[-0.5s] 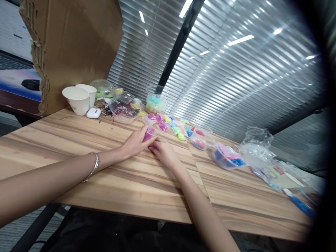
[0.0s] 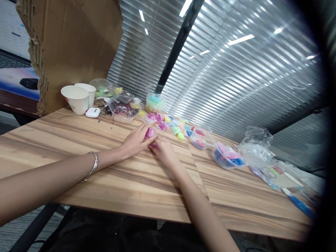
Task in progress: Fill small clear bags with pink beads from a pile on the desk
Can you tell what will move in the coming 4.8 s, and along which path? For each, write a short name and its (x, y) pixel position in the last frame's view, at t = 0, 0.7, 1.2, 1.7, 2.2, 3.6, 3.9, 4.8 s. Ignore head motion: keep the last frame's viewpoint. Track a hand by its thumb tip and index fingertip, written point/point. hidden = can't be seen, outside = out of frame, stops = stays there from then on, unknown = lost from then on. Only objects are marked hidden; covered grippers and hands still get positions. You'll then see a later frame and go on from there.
left hand: (154, 137)/(154, 129) (153, 138)/(153, 128) (155, 141)/(155, 133) (153, 141)/(156, 133) (153, 135)/(154, 129) (149, 131)/(149, 127) (149, 132)/(149, 127) (153, 141)/(155, 133)
right hand: (151, 145)/(150, 144) (155, 140)/(154, 141) (159, 136)/(155, 134) (157, 138)/(152, 135) (160, 138)/(154, 130) (151, 146)/(148, 147) (151, 146)/(149, 146) (159, 141)/(154, 136)

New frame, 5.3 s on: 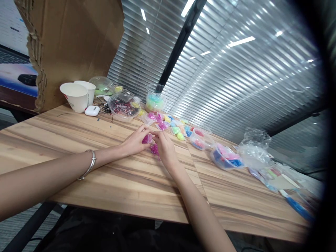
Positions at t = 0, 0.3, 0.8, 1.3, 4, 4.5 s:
small clear bag of pink beads: (148, 139) (147, 139) (147, 139) (147, 139) (141, 125) (145, 131)
left hand: (153, 143)/(157, 134) (152, 143)/(156, 133) (152, 143)/(155, 134) (152, 143)/(154, 136) (147, 126)/(147, 127) (151, 135)/(151, 126)
right hand: (156, 138)/(151, 134) (156, 139)/(151, 131) (157, 140)/(150, 132) (156, 140)/(149, 133) (149, 148)/(145, 148) (153, 142)/(151, 139)

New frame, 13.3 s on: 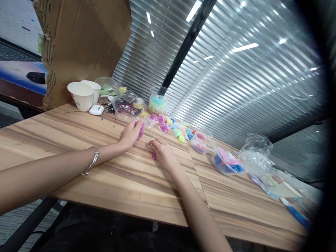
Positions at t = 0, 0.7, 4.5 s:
right hand: (154, 148)/(149, 146) (156, 147)/(148, 140) (176, 148)/(168, 147)

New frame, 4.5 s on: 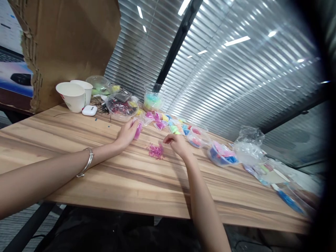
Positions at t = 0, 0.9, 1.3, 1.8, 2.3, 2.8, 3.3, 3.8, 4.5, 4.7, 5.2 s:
small clear bag of pink beads: hidden (138, 130) (138, 129) (138, 129) (138, 130) (138, 130) (139, 129) (145, 132) (147, 136) stops
right hand: (173, 145)/(164, 144) (184, 162)/(178, 165) (178, 160)/(170, 162) (179, 152)/(178, 153) (165, 151)/(164, 153) (152, 159)/(148, 140) (156, 150)/(151, 145) (156, 144)/(153, 143) (155, 140)/(153, 129) stops

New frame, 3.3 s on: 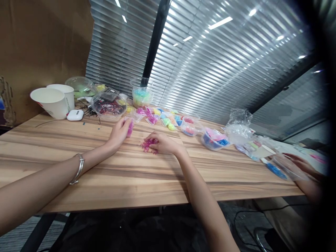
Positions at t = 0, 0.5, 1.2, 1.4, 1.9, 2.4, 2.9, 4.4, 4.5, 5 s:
small clear bag of pink beads: (130, 127) (137, 130) (139, 133) (139, 133) (139, 135) (139, 135) (140, 136) (138, 133) (134, 129) (134, 130)
left hand: (132, 119)/(134, 122) (146, 134)/(142, 120) (148, 139)/(146, 128) (148, 139)/(143, 129) (146, 141)/(142, 131) (148, 141)/(142, 132) (146, 141)/(143, 132) (144, 136)/(141, 130) (144, 133)/(139, 128) (143, 132)/(138, 127)
right hand: (151, 145)/(145, 141) (150, 140)/(147, 139) (147, 136)/(144, 126) (148, 134)/(145, 126) (147, 134)/(144, 126) (154, 134)/(145, 136) (150, 138)/(141, 137) (149, 136)/(146, 135) (154, 131)/(153, 131) (197, 127)/(195, 128)

